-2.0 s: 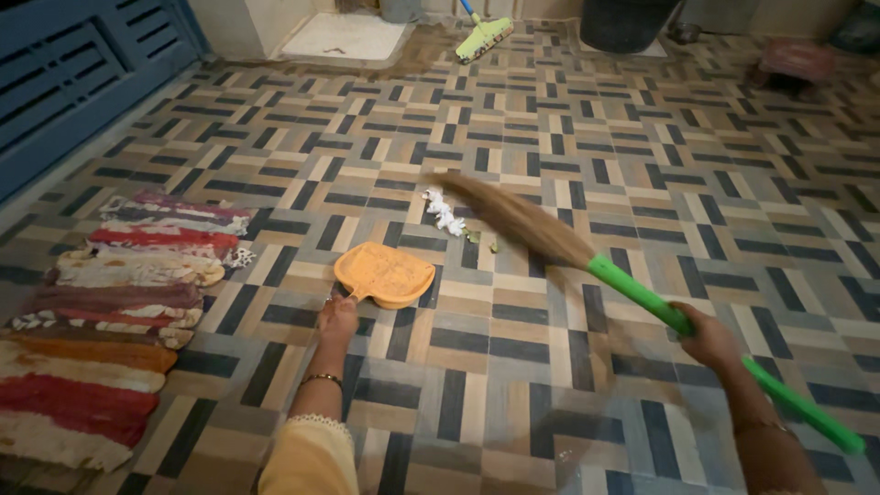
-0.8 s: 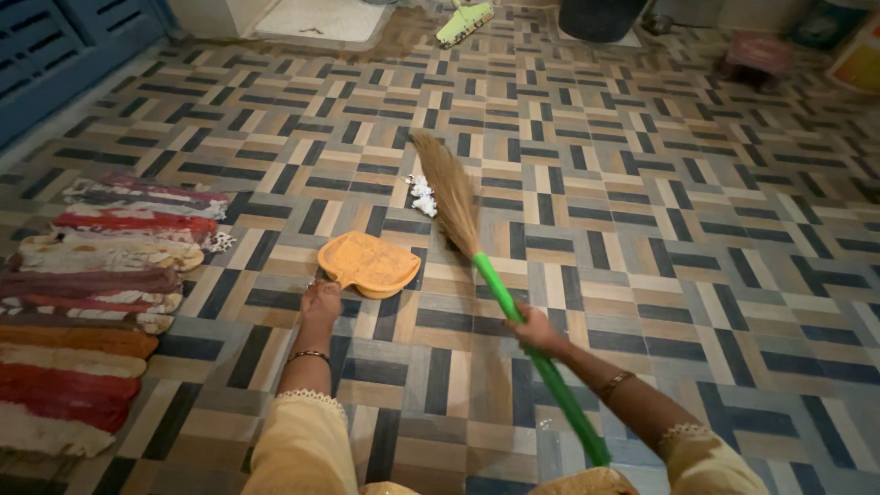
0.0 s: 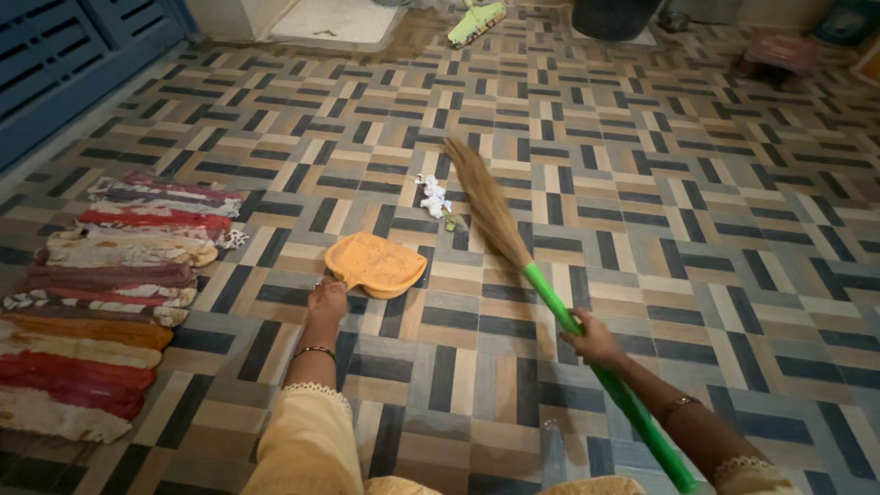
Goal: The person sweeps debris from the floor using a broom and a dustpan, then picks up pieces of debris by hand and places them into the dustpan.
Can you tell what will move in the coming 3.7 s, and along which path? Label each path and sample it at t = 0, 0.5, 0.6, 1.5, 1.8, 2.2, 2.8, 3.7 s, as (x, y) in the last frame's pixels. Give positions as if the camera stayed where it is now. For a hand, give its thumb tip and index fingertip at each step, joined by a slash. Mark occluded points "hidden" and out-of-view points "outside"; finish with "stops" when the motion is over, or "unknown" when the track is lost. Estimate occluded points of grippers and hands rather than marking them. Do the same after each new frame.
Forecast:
grass broom with green handle: (531, 271) (538, 258) (538, 264) (543, 270) (535, 266) (548, 293) (516, 275) (511, 260)
right hand: (562, 334)/(570, 311) (574, 326)/(581, 301) (574, 328)/(580, 304) (582, 333)/(586, 310) (580, 334)/(582, 309) (582, 361)/(589, 335) (557, 347)/(558, 320) (558, 318)/(557, 289)

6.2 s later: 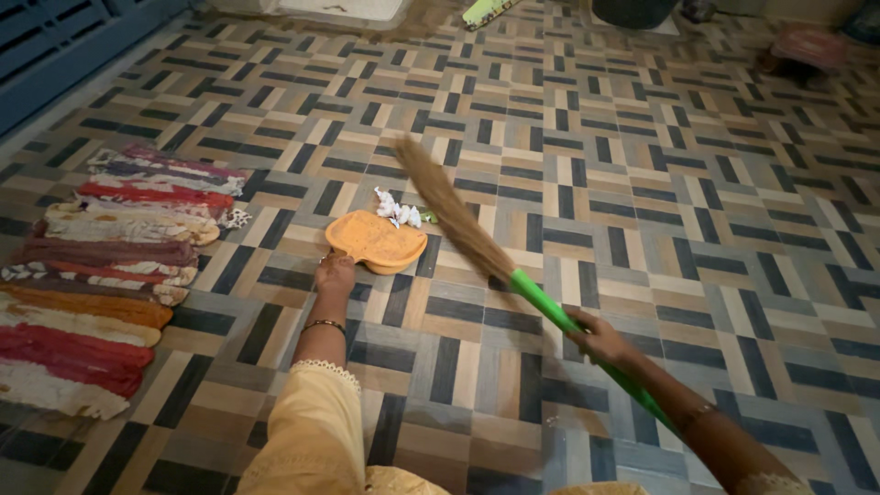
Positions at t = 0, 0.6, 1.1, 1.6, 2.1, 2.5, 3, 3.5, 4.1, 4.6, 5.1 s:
grass broom with green handle: (517, 278) (482, 251) (488, 271) (541, 255) (518, 241) (494, 237) (533, 257) (559, 252) (565, 262) (588, 239) (556, 256)
orange dustpan: (375, 241) (375, 241) (369, 241) (370, 241) (367, 246) (359, 248) (359, 251) (358, 248) (355, 251) (365, 212) (346, 166)
pile of white paper scraps: (397, 210) (383, 211) (367, 231) (379, 233) (376, 238) (368, 240) (369, 244) (371, 241) (359, 250) (368, 221) (344, 178)
small green scrap: (429, 217) hidden hidden (381, 233) (377, 238) (371, 239) (371, 240) (373, 240) (384, 231) (395, 223) (374, 180)
left hand: (346, 256)/(345, 261) (322, 248)/(320, 251) (344, 256)/(350, 258) (340, 263)/(341, 262) (337, 272)/(335, 258) (338, 276)/(331, 265) (335, 278)/(330, 266) (335, 280)/(328, 269) (324, 277)/(321, 270) (323, 257)/(327, 251) (322, 224)/(320, 224)
right hand: (568, 334)/(565, 313) (533, 299)/(529, 280) (555, 313)/(545, 292) (601, 312)/(595, 291) (570, 287)/(567, 267) (553, 278)/(543, 252) (620, 299)/(604, 274) (615, 305)/(615, 280) (659, 293)/(658, 289) (642, 309)/(649, 284) (601, 328)/(605, 316)

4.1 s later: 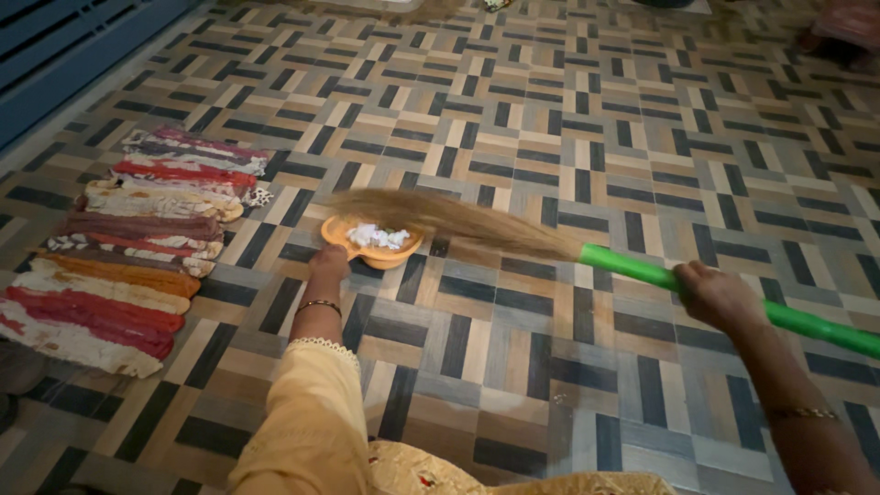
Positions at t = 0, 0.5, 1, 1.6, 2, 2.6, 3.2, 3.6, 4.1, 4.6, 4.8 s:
grass broom with green handle: (586, 253) (610, 230) (576, 246) (440, 313) (484, 300) (507, 290) (525, 270) (506, 271) (461, 290) (560, 246) (539, 274)
orange dustpan: (373, 239) (382, 201) (364, 154) (341, 143) (342, 149) (339, 150) (323, 157) (321, 154) (316, 161) (331, 166) (339, 166)
pile of white paper scraps: (377, 238) (385, 209) (362, 165) (340, 156) (341, 161) (339, 162) (323, 169) (323, 167) (318, 173) (332, 178) (340, 179)
small green scrap: (403, 217) (413, 209) (395, 165) (375, 156) (377, 163) (374, 163) (359, 168) (358, 163) (353, 172) (366, 181) (374, 181)
left hand: (342, 265)/(339, 257) (341, 245)/(345, 239) (340, 212)/(338, 212) (326, 206)/(323, 203) (327, 207)/(323, 205) (327, 207)/(323, 207) (316, 218)/(316, 216) (313, 216)/(312, 212) (309, 226)/(308, 220) (317, 224)/(313, 223) (323, 223)/(319, 221)
right hand: (684, 286)/(683, 282) (665, 302)/(673, 276) (621, 320)/(625, 309) (512, 373)/(498, 353) (531, 363)/(523, 327) (551, 361)/(551, 319) (554, 330)/(558, 301) (544, 345)/(544, 307) (511, 342)/(501, 308) (569, 302)/(582, 275) (564, 345)/(569, 312)

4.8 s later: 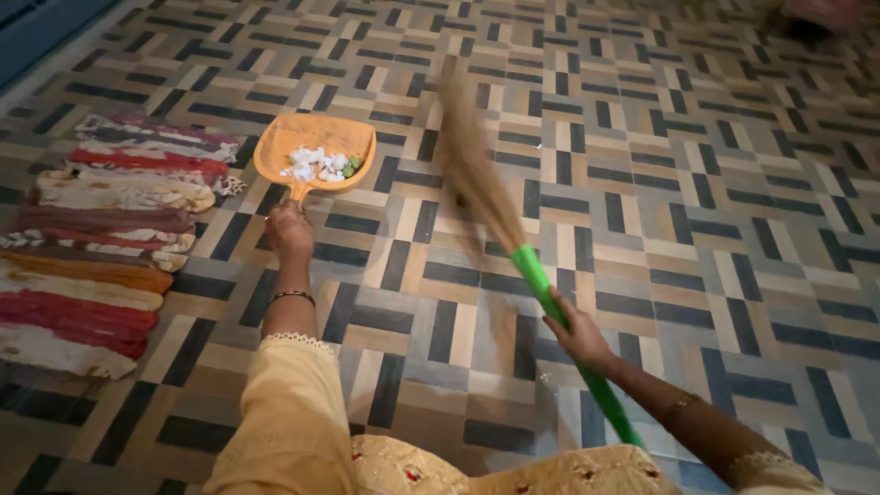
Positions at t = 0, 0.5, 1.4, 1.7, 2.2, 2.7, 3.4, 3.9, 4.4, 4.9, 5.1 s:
grass broom with green handle: (523, 254) (550, 291) (584, 290) stops
orange dustpan: (315, 151) (408, 178) (441, 248) (443, 242) (432, 247) (430, 252) (431, 249) (427, 250) (434, 251) stops
pile of white paper scraps: (316, 165) (397, 188) (431, 254) (433, 248) (422, 255) stops
small green scrap: (352, 166) (425, 210) (452, 277) (454, 270) (439, 279) stops
white cotton wad: hidden hidden hidden hidden hidden hidden hidden hidden (440, 232) (461, 216) (455, 219)
left hand: (301, 211)/(297, 210) (355, 217)/(357, 216) (389, 273)/(391, 268) (393, 262)/(392, 254) (421, 233)/(420, 234) (385, 268)/(383, 254) (390, 250)/(381, 243) (384, 245)/(382, 239) (434, 256)/(427, 221) (414, 248)/(408, 229) (438, 242)/(430, 214)
right hand: (548, 323)/(553, 291) (604, 342)/(600, 309) (546, 290)/(553, 286) (495, 257)/(499, 254) (454, 246)/(455, 242) (460, 271)/(459, 260) (439, 266)/(442, 267) (446, 252)/(445, 253) (453, 231)/(447, 231) (474, 218)/(464, 219) (469, 219)/(461, 221)

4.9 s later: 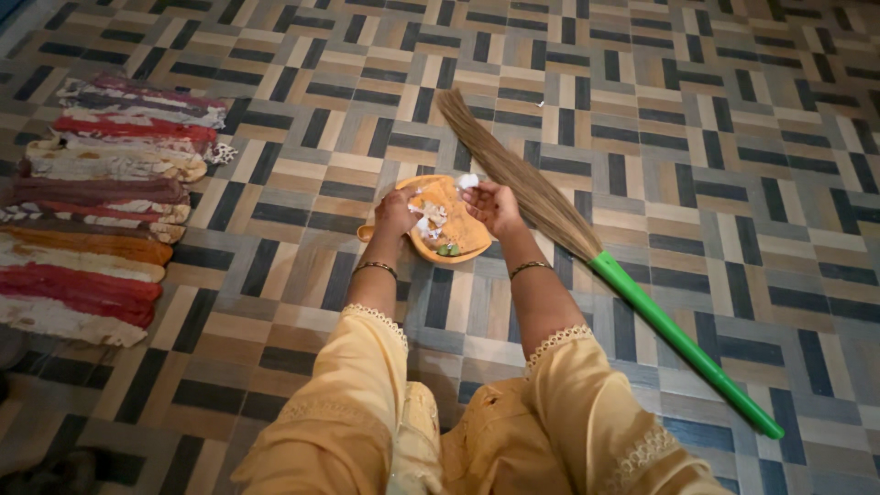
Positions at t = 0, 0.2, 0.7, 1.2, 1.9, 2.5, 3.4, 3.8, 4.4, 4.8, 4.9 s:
white cotton wad: (467, 182) (462, 184) (467, 186) (479, 180) (475, 177) (478, 173) (472, 166) (506, 162) (488, 129) (498, 97) (501, 76)
left hand: (419, 216)/(413, 197) (444, 209)/(435, 180) (453, 200)/(448, 185) (426, 220)/(421, 201) (457, 196)/(459, 195) (431, 196)/(428, 198) (454, 199)/(454, 189) (438, 188)/(441, 185) (465, 120)/(465, 115) (472, 86)/(469, 86) (474, 62)/(471, 62)
right hand: (481, 183)/(471, 184) (477, 184)/(468, 186) (482, 186)/(475, 189) (493, 182)/(484, 185) (490, 179)/(480, 182) (493, 176)/(482, 180) (491, 169)/(481, 172) (522, 166)/(511, 165) (505, 135)/(501, 132) (521, 103)/(508, 101) (526, 84)/(515, 82)

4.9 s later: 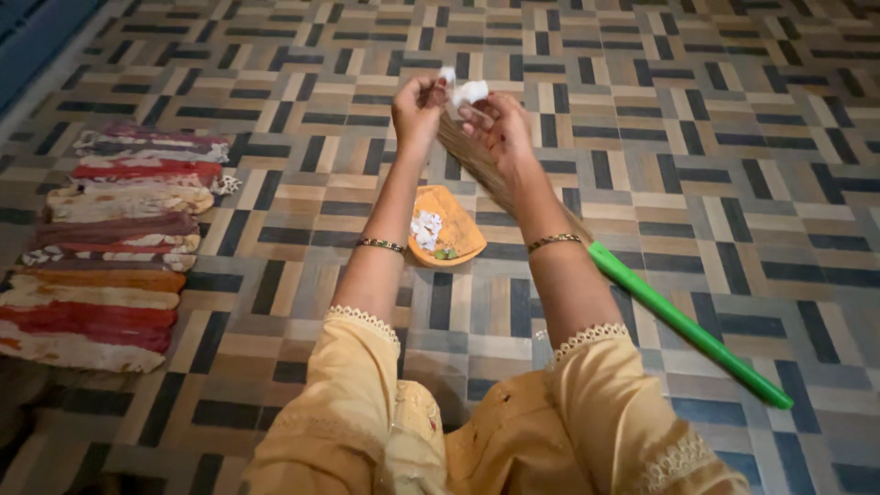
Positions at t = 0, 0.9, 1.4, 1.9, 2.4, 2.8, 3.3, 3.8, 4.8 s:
white cotton wad: (469, 92) (478, 25) (465, 20) outside (497, 34) outside outside outside outside
left hand: (442, 81)/(440, 82) (423, 15)/(427, 15) (453, 14)/(453, 10) (426, 10)/(426, 3) (474, 35)/(473, 27) outside outside outside outside
right hand: (493, 97)/(482, 97) (499, 25)/(496, 19) (470, 34)/(474, 25) outside (503, 36)/(508, 21) outside outside outside outside

